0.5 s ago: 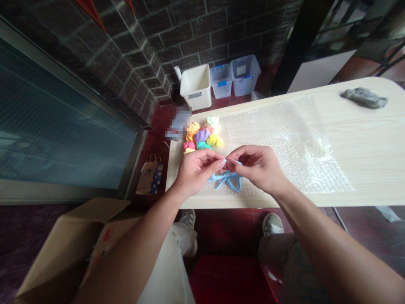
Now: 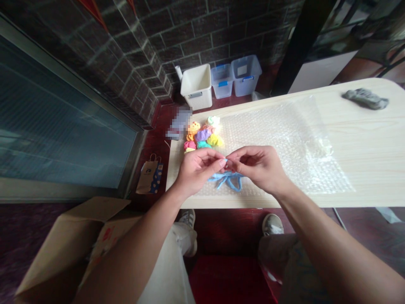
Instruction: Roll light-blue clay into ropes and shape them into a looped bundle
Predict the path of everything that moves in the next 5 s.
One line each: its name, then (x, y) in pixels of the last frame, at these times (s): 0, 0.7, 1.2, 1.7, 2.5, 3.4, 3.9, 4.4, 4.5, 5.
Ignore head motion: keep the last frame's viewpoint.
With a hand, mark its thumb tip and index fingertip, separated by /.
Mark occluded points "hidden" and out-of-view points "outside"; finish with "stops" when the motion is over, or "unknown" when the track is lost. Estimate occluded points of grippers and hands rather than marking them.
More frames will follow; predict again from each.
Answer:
light-blue clay rope: (226, 161) (223, 163) (212, 168) (211, 168) (199, 158) (204, 158) (206, 162) (209, 158) stops
left hand: (230, 163)/(224, 161) (223, 165)/(220, 163) (215, 170)/(216, 168) (214, 171)/(217, 168) (202, 161)/(204, 159) (208, 161)/(211, 158) (209, 163)/(211, 163) (212, 161)/(212, 159) stops
right hand: (226, 165)/(227, 162) (220, 169)/(223, 165) (211, 170)/(213, 167) (213, 174)/(215, 171) (198, 157)/(200, 158) (208, 160)/(208, 159) (206, 162)/(210, 163) (209, 160)/(211, 159) (208, 161)/(211, 160) (209, 161)/(208, 157)

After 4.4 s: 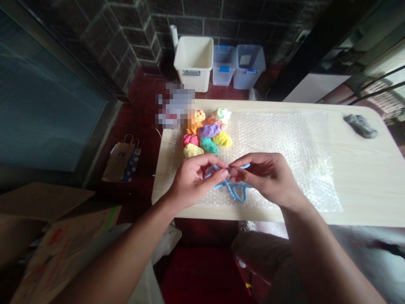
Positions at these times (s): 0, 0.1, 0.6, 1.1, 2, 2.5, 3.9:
left hand: (230, 173)/(227, 169) (230, 173)/(227, 167) (227, 171)/(226, 168) (227, 168)/(225, 165) (231, 173)/(227, 172) (230, 177)/(226, 169) (233, 182)/(224, 174)

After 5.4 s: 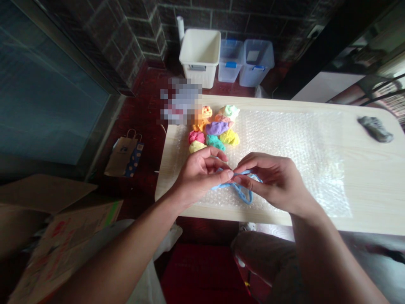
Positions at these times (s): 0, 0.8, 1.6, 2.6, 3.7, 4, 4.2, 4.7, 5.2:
left hand: (238, 177)/(225, 162) (239, 176)/(231, 166) (238, 177)/(233, 162) (241, 181)/(234, 172) (241, 180)/(233, 175) (239, 177)/(230, 167) (238, 176)/(230, 164) (241, 180)/(233, 160) (237, 177)/(233, 171)
right hand: (236, 182)/(235, 177) (240, 167)/(237, 168) (240, 173)/(231, 172) (239, 176)/(234, 173) (238, 179)/(236, 177) (236, 176)/(235, 174) (236, 175)/(233, 167) (241, 175)/(235, 170) (240, 176)/(238, 164)

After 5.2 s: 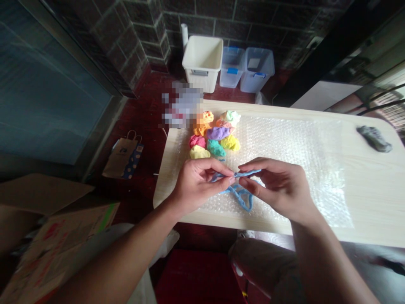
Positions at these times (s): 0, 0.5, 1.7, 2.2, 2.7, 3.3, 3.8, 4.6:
left hand: (238, 184)/(234, 178) (242, 188)/(239, 177) (243, 188)/(238, 172) (241, 188)/(239, 182) (245, 198)/(236, 180) (240, 188)/(238, 178) (241, 184)/(241, 177) (237, 185)/(228, 169)
right hand: (241, 183)/(239, 170) (242, 183)/(240, 179) (241, 183)/(239, 178) (241, 184)/(239, 178) (240, 187)/(238, 185) (240, 186)/(238, 185) (241, 185)/(242, 180) (235, 185)/(229, 180)

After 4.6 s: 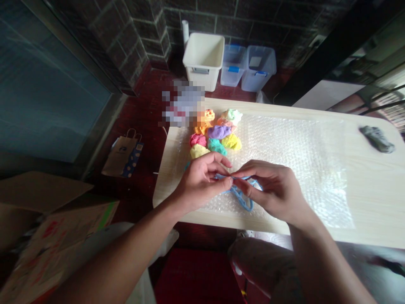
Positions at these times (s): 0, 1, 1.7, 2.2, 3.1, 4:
left hand: (238, 185)/(230, 169) (243, 188)/(240, 178) (242, 182)/(238, 174) (240, 177)/(236, 171) stops
right hand: (237, 185)/(230, 180) (241, 183)/(236, 178) (238, 186)/(236, 176) (241, 182)/(239, 177) (241, 180)/(239, 172) (240, 181)/(235, 176)

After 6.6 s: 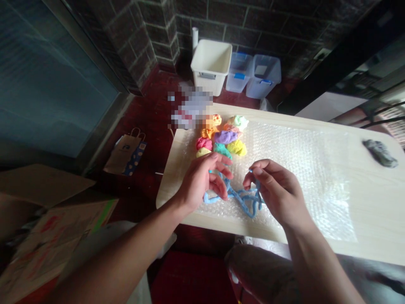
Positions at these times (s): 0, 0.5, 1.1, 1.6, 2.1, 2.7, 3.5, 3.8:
light-blue clay rope: (254, 181) (250, 187) (254, 170) (286, 164) (269, 169) (263, 165) (224, 177) (227, 180)
left hand: (220, 154)/(230, 163) (206, 142)/(227, 158) (216, 153)/(228, 147) (240, 183)/(244, 167) (240, 183)/(245, 160) (236, 165)/(240, 160) (236, 167)/(232, 154) (242, 169)/(233, 158)
right hand: (254, 170)/(251, 173) (241, 173)/(235, 178) (251, 173)/(246, 171) (297, 157)/(287, 162) (285, 158)/(272, 163) (281, 158)/(271, 158) (274, 164)/(258, 162) (258, 165)/(256, 159)

